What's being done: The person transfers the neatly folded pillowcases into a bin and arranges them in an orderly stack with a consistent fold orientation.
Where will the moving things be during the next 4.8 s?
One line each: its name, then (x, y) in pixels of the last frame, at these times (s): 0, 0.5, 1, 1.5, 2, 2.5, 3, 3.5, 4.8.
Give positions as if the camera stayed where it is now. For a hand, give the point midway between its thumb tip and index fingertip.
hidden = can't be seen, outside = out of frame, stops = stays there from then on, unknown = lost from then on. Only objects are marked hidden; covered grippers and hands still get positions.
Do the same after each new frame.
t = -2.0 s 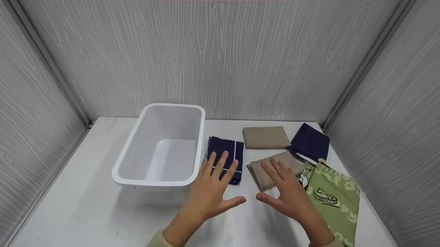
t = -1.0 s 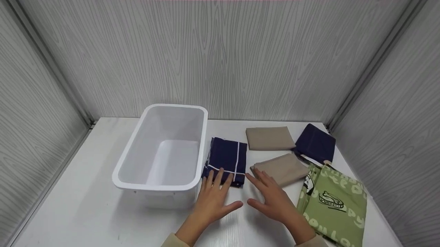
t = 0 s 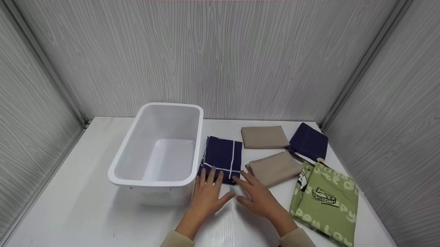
folded navy pillowcase with white stripes: (222, 159) (222, 159) (222, 159) (222, 163) (224, 167) (225, 168) (225, 169) (227, 174) (228, 175)
left hand: (224, 179) (221, 176) (221, 178) (223, 185) (226, 191) (226, 186) (224, 188) (228, 196) (222, 190)
right hand: (233, 183) (226, 182) (228, 184) (230, 187) (234, 192) (233, 190) (232, 193) (238, 197) (220, 195)

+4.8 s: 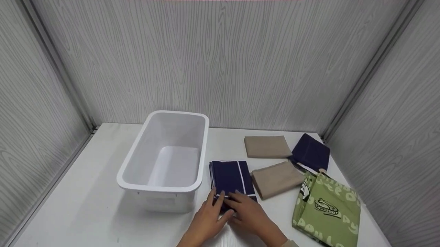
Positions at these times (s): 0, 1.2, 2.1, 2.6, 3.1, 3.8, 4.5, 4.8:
folded navy pillowcase with white stripes: (232, 183) (231, 183) (230, 185) (230, 188) (230, 189) (231, 191) stops
left hand: (226, 198) (223, 192) (227, 201) (226, 206) (226, 193) (209, 180) (210, 178) (209, 176)
right hand: (223, 203) (217, 198) (230, 200) (231, 207) (235, 199) (253, 182) stops

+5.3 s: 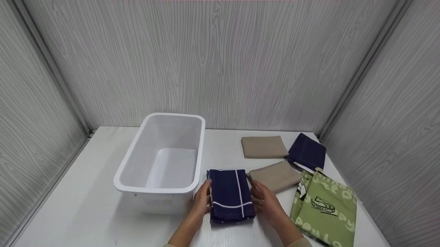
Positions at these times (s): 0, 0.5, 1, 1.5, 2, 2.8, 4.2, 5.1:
folded navy pillowcase with white stripes: (230, 195) (230, 196) (231, 197) (230, 197) (230, 197) (231, 193) (238, 187) (238, 189)
left hand: (206, 177) (205, 177) (207, 175) (215, 182) (214, 186) (215, 182) (222, 177) (222, 179)
right hand: (254, 179) (253, 179) (249, 179) (242, 185) (243, 189) (246, 186) (253, 180) (253, 182)

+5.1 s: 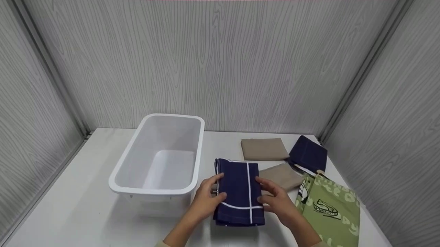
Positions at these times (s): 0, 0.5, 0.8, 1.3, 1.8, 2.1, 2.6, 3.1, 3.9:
folded navy pillowcase with white stripes: (238, 191) (241, 190) (246, 189) (248, 183) (254, 176) (254, 175) (251, 169) (246, 166) (238, 162)
left hand: (221, 180) (224, 180) (228, 178) (231, 172) (236, 165) (237, 163) (234, 157) (227, 154) (218, 150)
right hand: (254, 184) (256, 184) (261, 183) (264, 174) (270, 171) (271, 168) (269, 163) (264, 159) (257, 155)

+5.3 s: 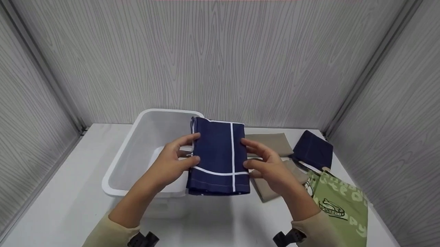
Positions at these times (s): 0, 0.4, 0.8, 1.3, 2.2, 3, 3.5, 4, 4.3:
folded navy pillowcase with white stripes: (218, 156) (213, 155) (207, 153) (200, 154) (191, 153) (185, 150) (182, 149) (180, 149) (177, 148)
left hand: (197, 144) (192, 143) (185, 141) (178, 142) (169, 140) (163, 137) (162, 136) (161, 135) (159, 134)
right hand: (240, 148) (235, 147) (229, 146) (223, 147) (214, 147) (207, 145) (204, 145) (201, 144) (198, 143)

